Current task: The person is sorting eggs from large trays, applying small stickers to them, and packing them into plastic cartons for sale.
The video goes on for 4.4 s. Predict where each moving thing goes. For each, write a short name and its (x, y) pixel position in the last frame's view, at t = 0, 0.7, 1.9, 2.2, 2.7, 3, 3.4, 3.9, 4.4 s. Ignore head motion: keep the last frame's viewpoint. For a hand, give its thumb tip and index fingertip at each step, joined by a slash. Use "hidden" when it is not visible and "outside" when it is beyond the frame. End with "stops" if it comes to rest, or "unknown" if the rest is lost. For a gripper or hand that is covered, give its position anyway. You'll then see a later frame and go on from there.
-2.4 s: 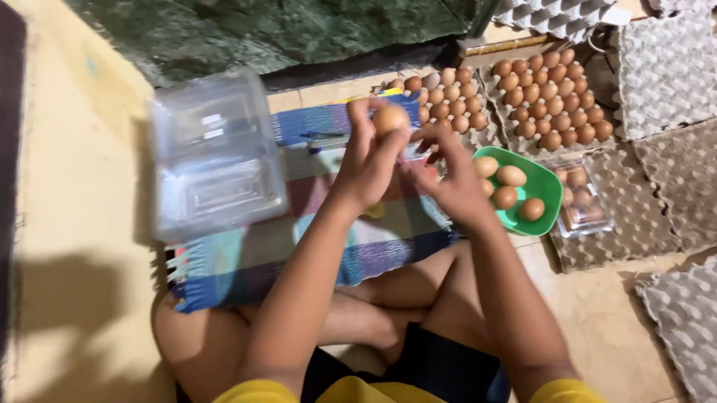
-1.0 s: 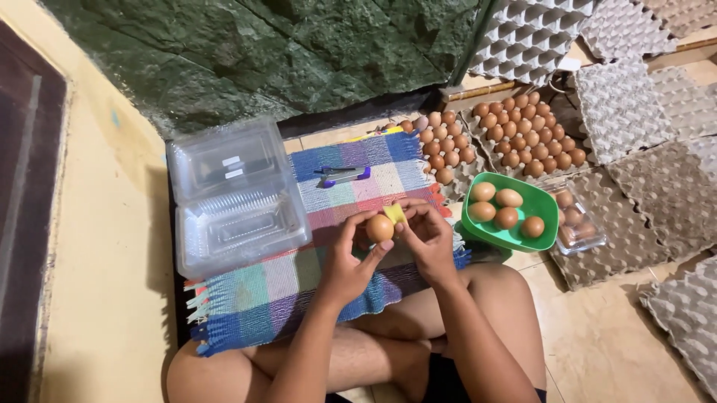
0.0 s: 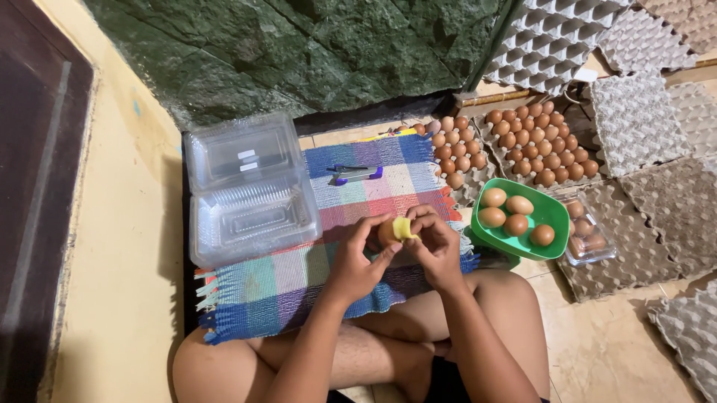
left hand: (401, 246)/(390, 214) (402, 247)/(389, 217) (398, 242)/(383, 214) (401, 245)/(387, 216) (397, 250)/(376, 229) (398, 243)/(384, 214) (397, 247)/(376, 224) (402, 246)/(382, 217) (403, 245)/(390, 212)

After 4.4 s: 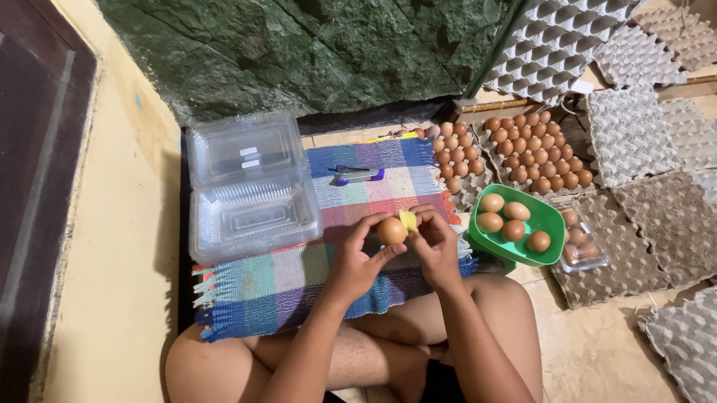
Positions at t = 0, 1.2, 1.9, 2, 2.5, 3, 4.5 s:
left hand: (405, 246)/(392, 213) (399, 249)/(386, 219) (397, 248)/(386, 212) (397, 245)/(388, 213) (392, 241)/(386, 210) (395, 242)/(374, 217) (404, 246)/(387, 215)

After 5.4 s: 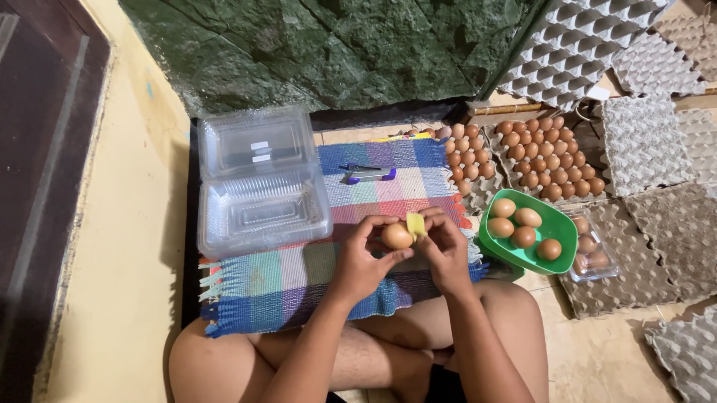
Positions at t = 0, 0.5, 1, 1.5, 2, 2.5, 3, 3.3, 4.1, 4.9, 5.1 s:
left hand: (415, 254)/(396, 220) (415, 252)/(396, 219) (411, 246)/(395, 210) (410, 245)/(389, 219) (413, 247)/(400, 217) (415, 251)/(400, 219) (411, 250)/(392, 221) (410, 248)/(388, 222) (409, 250)/(383, 224) (415, 257)/(396, 224) (406, 242)/(387, 214)

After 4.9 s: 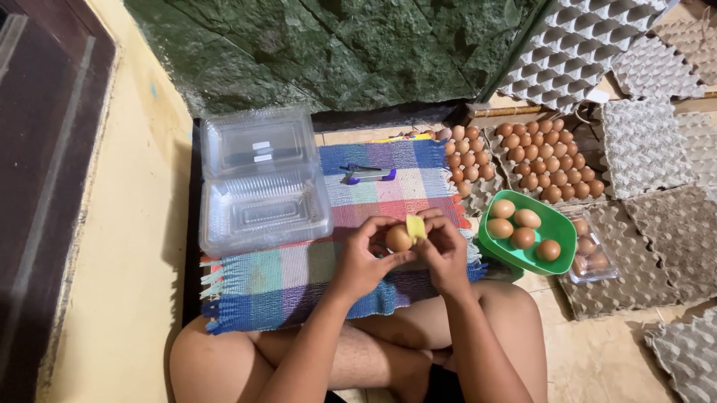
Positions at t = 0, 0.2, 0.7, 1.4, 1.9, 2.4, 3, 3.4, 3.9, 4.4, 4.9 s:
left hand: (415, 256)/(396, 224) (406, 241)/(388, 214) (406, 238)/(385, 210) (409, 246)/(402, 216) (409, 245)/(384, 220) (407, 242)/(389, 219) (408, 249)/(386, 221) (415, 253)/(392, 218) (414, 249)/(390, 220) (407, 241)/(391, 214) (410, 246)/(388, 215)

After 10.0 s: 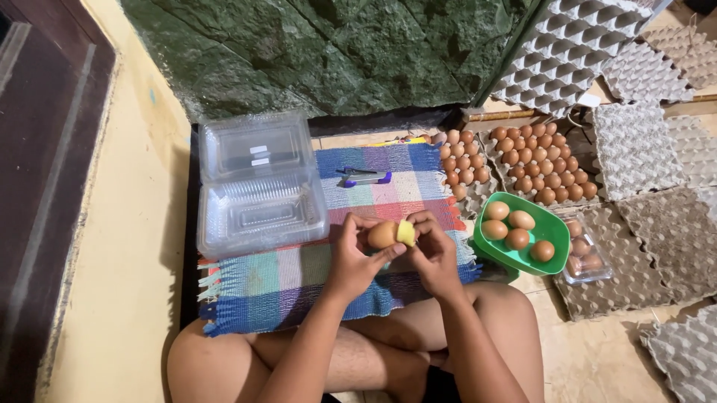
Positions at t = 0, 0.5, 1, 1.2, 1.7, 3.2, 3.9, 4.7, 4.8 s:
left hand: (402, 250)/(375, 228) (403, 243)/(386, 213) (401, 239)/(381, 213) (405, 246)/(386, 219) (407, 247)/(385, 222) (409, 252)/(394, 221) (400, 242)/(385, 212) (402, 247)/(380, 222) (410, 255)/(388, 222)
right hand: (403, 243)/(413, 243) (401, 244)/(411, 243) (404, 239)/(411, 238) (410, 236)/(418, 236) (410, 241)/(419, 239) (408, 236)/(415, 235) (402, 243)/(410, 241) (404, 241)/(415, 240) (415, 234)/(421, 234)

